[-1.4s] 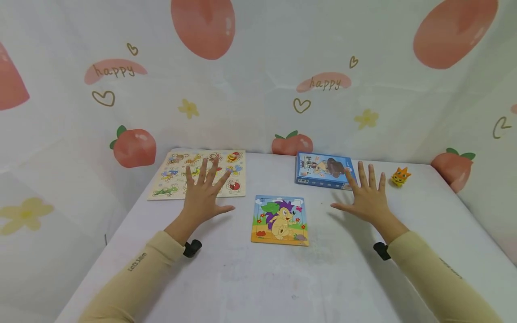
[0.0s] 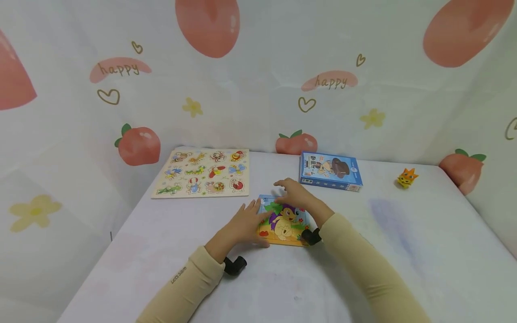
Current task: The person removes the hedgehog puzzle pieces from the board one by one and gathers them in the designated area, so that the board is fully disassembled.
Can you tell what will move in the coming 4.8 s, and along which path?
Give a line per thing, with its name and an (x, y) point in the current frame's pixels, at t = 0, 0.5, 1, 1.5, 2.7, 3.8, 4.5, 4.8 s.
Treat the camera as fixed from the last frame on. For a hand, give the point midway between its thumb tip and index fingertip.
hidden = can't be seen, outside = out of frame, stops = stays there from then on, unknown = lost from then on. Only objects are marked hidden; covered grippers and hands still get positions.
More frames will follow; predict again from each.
blue and green corner puzzle piece: (268, 203) (267, 203) (265, 202) (267, 202) (304, 195) (326, 205) stops
right hand: (272, 194) (266, 204) (262, 204) (266, 200) (304, 192) (327, 201) stops

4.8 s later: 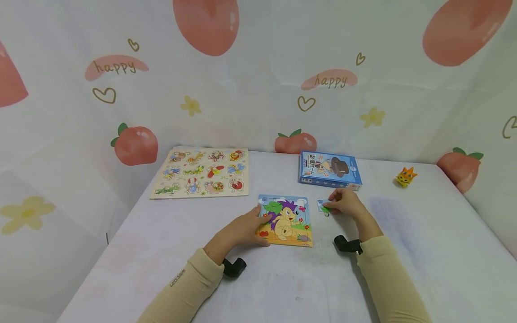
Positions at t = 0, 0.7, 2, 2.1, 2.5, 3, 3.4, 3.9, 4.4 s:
green and purple edge puzzle piece: (282, 205) (282, 205) (279, 205) (280, 205) (279, 205) (279, 204) (280, 204) (285, 201) (303, 198)
right hand: (326, 204) (310, 196) (276, 203) (276, 202) (281, 202) (282, 201) (285, 201) (289, 199) (307, 194)

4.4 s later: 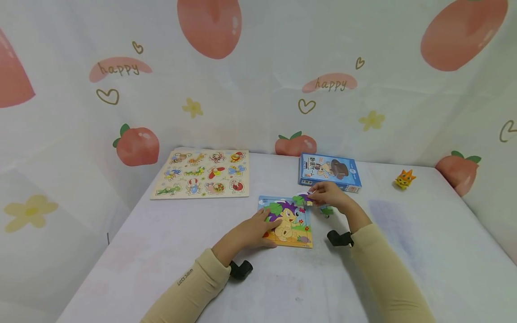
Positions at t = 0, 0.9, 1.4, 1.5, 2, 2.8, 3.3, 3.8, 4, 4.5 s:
green and purple edge puzzle piece: (303, 200) (337, 204) (347, 207) (348, 208) (348, 209) (347, 209) (347, 209) (347, 209) (347, 209) (351, 209)
right hand: (307, 195) (343, 200) (351, 204) (352, 205) (352, 208) (352, 211) (352, 211) (352, 210) (351, 211) (346, 202)

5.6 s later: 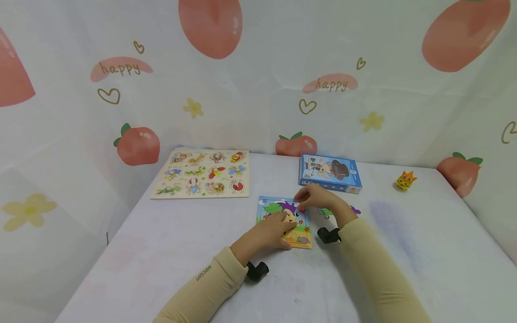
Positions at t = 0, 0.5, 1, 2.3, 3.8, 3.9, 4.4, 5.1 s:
blue corner puzzle piece with pink butterfly: (298, 209) (298, 207) (297, 206) (314, 203) (370, 210) (372, 211) stops
right hand: (294, 206) (291, 206) (292, 206) (313, 200) (373, 204) (375, 206) (378, 209) (376, 212)

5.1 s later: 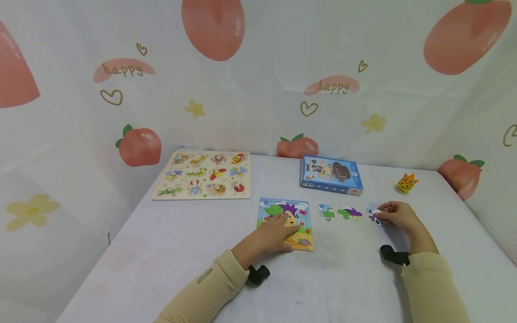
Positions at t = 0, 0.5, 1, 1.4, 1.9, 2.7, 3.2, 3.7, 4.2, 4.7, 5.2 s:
puzzle piece with red flowers and purple spikes: hidden hidden hidden hidden (268, 221) (268, 221) (268, 221) (268, 221) (269, 219) (271, 215) (287, 218)
left hand: (296, 241) (296, 240) (295, 240) (292, 238) (270, 217) (263, 221) unknown
right hand: (377, 214) (377, 215) (377, 215) (379, 211) (351, 198) (284, 205) (270, 216) (270, 220) (272, 217) (272, 215) (290, 215)

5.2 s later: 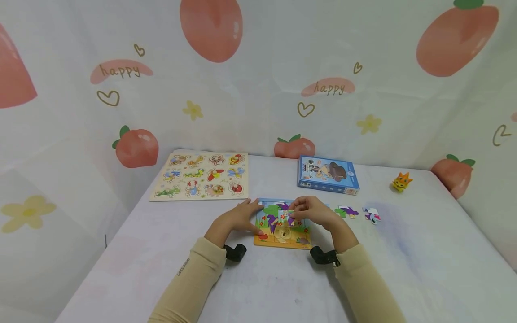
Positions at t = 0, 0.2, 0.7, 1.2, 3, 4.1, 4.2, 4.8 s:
puzzle piece with red flowers and purple spikes: (285, 217) (295, 220) (316, 226) (326, 230) stops
right hand: (288, 215) (298, 216) (318, 221) (329, 226) (330, 235) (306, 218) (301, 217) (281, 215)

